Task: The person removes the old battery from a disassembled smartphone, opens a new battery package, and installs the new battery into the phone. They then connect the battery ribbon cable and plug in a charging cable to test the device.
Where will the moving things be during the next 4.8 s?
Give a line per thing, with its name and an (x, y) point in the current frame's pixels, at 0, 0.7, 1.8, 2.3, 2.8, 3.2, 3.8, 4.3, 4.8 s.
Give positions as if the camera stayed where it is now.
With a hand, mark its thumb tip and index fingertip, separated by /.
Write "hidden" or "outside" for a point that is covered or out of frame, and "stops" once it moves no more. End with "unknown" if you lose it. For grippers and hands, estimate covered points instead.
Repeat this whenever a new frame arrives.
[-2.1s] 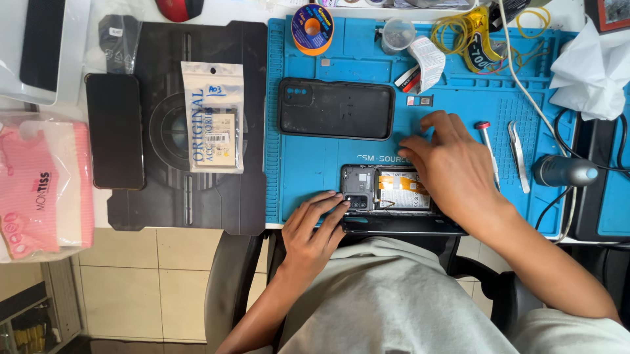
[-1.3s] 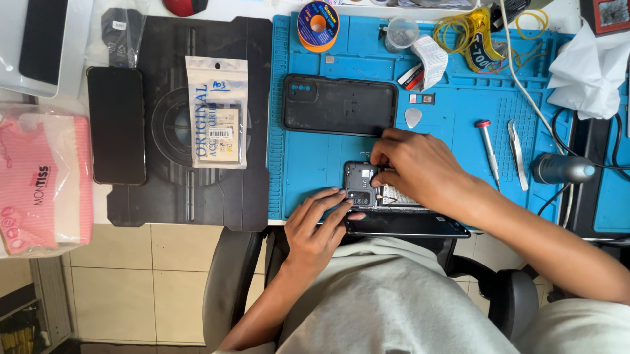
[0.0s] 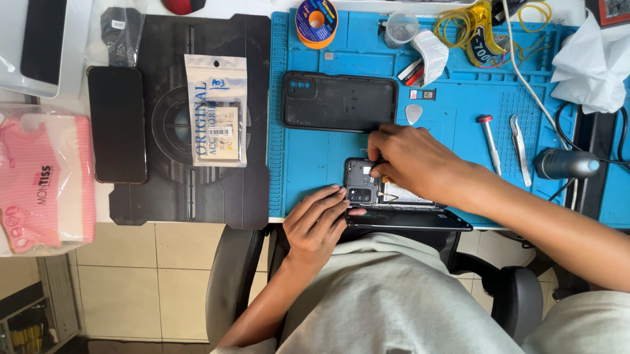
left hand: (346, 206)/(344, 201) (342, 209)/(345, 200) (342, 208)/(345, 203) (344, 207)/(346, 202) (343, 206)/(343, 202) (351, 205)/(345, 204) (342, 206)/(342, 204) (354, 210)/(344, 205) (342, 201)/(346, 155)
right hand: (373, 176)/(378, 159) (382, 174)/(378, 163) (382, 168)/(382, 160) (376, 166)/(382, 160) (386, 167)/(378, 154) (406, 159)/(404, 138) (473, 143)/(476, 112) (438, 276)/(424, 211) (429, 235)/(432, 216)

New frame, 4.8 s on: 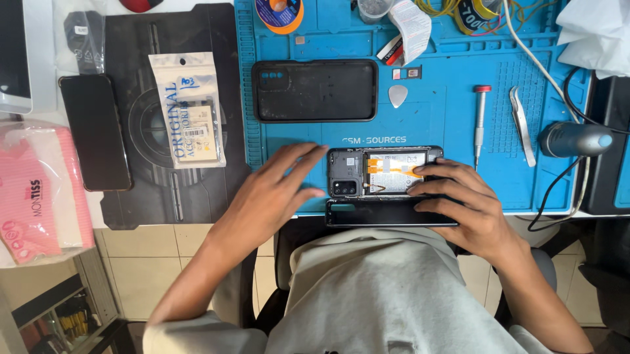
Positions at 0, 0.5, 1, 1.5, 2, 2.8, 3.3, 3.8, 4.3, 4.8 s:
opened smartphone body with battery: (385, 172) (385, 174) (383, 174) (381, 174) (381, 173) (381, 175) (372, 176) stops
black phone back cover: (390, 213) (390, 218) (388, 219) (387, 221) (386, 217) (388, 219) (384, 220) (387, 221) (387, 220) (371, 222)
black motherboard cover with camera lens: (345, 173) (346, 175) (344, 175) (348, 168) (319, 97) (300, 99) stops
left hand: (321, 199)/(320, 151) (330, 201)/(329, 152) (331, 204)/(326, 153) (338, 203)/(335, 146) (308, 132)/(304, 71) (299, 195)/(318, 163) (325, 225)/(330, 214) (335, 223)/(337, 211) (333, 222)/(335, 211) (308, 220)/(314, 207)
right hand: (417, 229)/(419, 209) (413, 223)/(418, 210) (414, 220)/(417, 208) (411, 224)/(415, 209) (414, 223)/(415, 209) (418, 222)/(416, 207) (449, 181)/(430, 180) (366, 189)/(361, 185) (372, 183)/(362, 180) (419, 146)/(413, 136)

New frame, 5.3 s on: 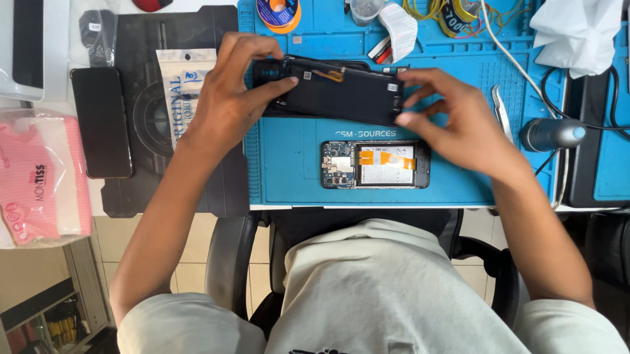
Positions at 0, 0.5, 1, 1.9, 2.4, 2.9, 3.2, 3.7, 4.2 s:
opened smartphone body with battery: (375, 164) (375, 164) (378, 165) (387, 127) (399, 134) (402, 129) (407, 130) (407, 134) (410, 139)
left hand: (277, 85)/(298, 79) (275, 134)/(282, 104) (337, 195)/(333, 133) (398, 149)/(383, 96) (405, 158)/(393, 109) (403, 156)/(390, 96) (406, 155)/(394, 92) (415, 155)/(401, 100) (414, 163)/(401, 100)
right hand: (401, 120)/(400, 79) (397, 167)/(397, 94) (412, 194)/(410, 130) (444, 137)/(462, 122) (437, 121)/(441, 105) (431, 122)/(436, 110) (439, 127)/(441, 117) (433, 134)/(439, 116) (435, 135)/(439, 124)

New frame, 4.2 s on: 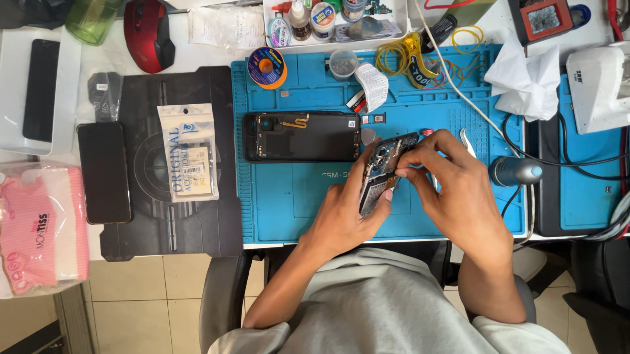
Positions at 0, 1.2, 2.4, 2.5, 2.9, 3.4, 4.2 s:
opened smartphone body with battery: (382, 175) (388, 174) (385, 177) (384, 176) (385, 179) (381, 179) (362, 165)
left hand: (389, 196)/(372, 142) (390, 193)/(374, 148) (391, 198)/(371, 150) (390, 197)/(370, 151) (391, 199)/(368, 155) (389, 199)/(365, 144) (367, 190)/(359, 159)
right hand: (403, 171)/(405, 162) (407, 176)/(404, 162) (405, 185)/(402, 168) (406, 186)/(403, 167) (405, 189)/(401, 173) (409, 194)/(413, 173) (376, 199)/(391, 175)

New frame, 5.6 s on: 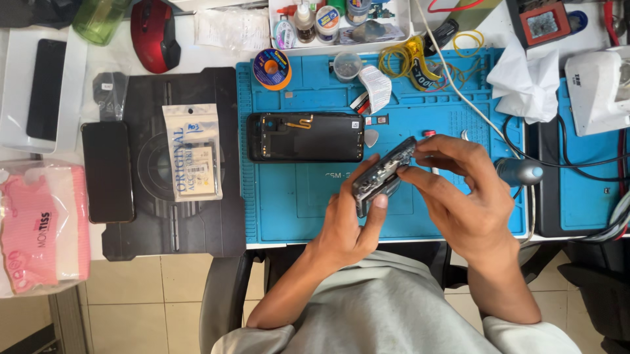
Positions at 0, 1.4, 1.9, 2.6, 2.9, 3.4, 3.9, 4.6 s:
opened smartphone body with battery: (382, 177) (388, 178) (373, 175) (366, 170) (365, 165) (361, 160) (347, 151) (351, 149)
left hand: (383, 199)/(370, 165) (388, 202)/(374, 171) (377, 195)/(372, 157) (375, 191)/(370, 149) (374, 187)/(367, 145) (370, 183)/(362, 152) (375, 172)/(331, 124) (384, 195)/(333, 124)
right hand: (410, 172)/(404, 164) (422, 173)/(406, 165) (391, 203)/(425, 173) (381, 202)/(406, 177) (379, 196)/(399, 171) (375, 192)/(389, 175) (392, 196)/(406, 182) (392, 217)/(402, 197)

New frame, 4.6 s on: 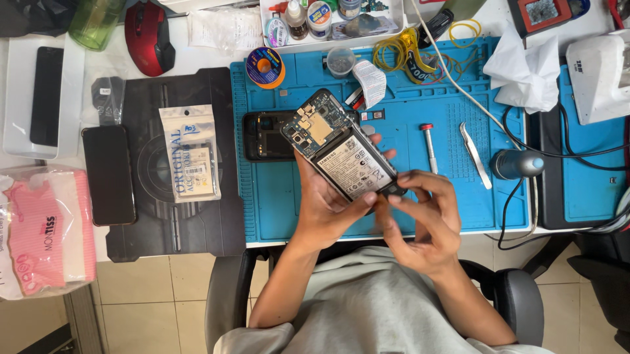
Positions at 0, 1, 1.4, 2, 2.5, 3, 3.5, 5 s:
opened smartphone body with battery: (341, 148) (323, 184) (338, 177) (293, 176) (291, 177) (320, 179) (324, 186) (342, 177)
gray plastic pry pick: (363, 135) (363, 135) hidden hidden hidden (355, 124) hidden (378, 188)
left hand: (375, 195)/(322, 123) (358, 232)/(301, 153) (369, 229)/(320, 147) (335, 220)/(270, 146) (330, 220)/(261, 147) (356, 230)/(301, 149) (358, 239)/(300, 148) (370, 199)/(306, 142)
right hand: (385, 216)/(394, 196) (368, 140)/(369, 125) (374, 137)/(369, 126) (380, 147)/(382, 130) (361, 137)/(354, 121) (363, 131)/(357, 113) (361, 134)/(360, 123) (386, 193)/(392, 180)

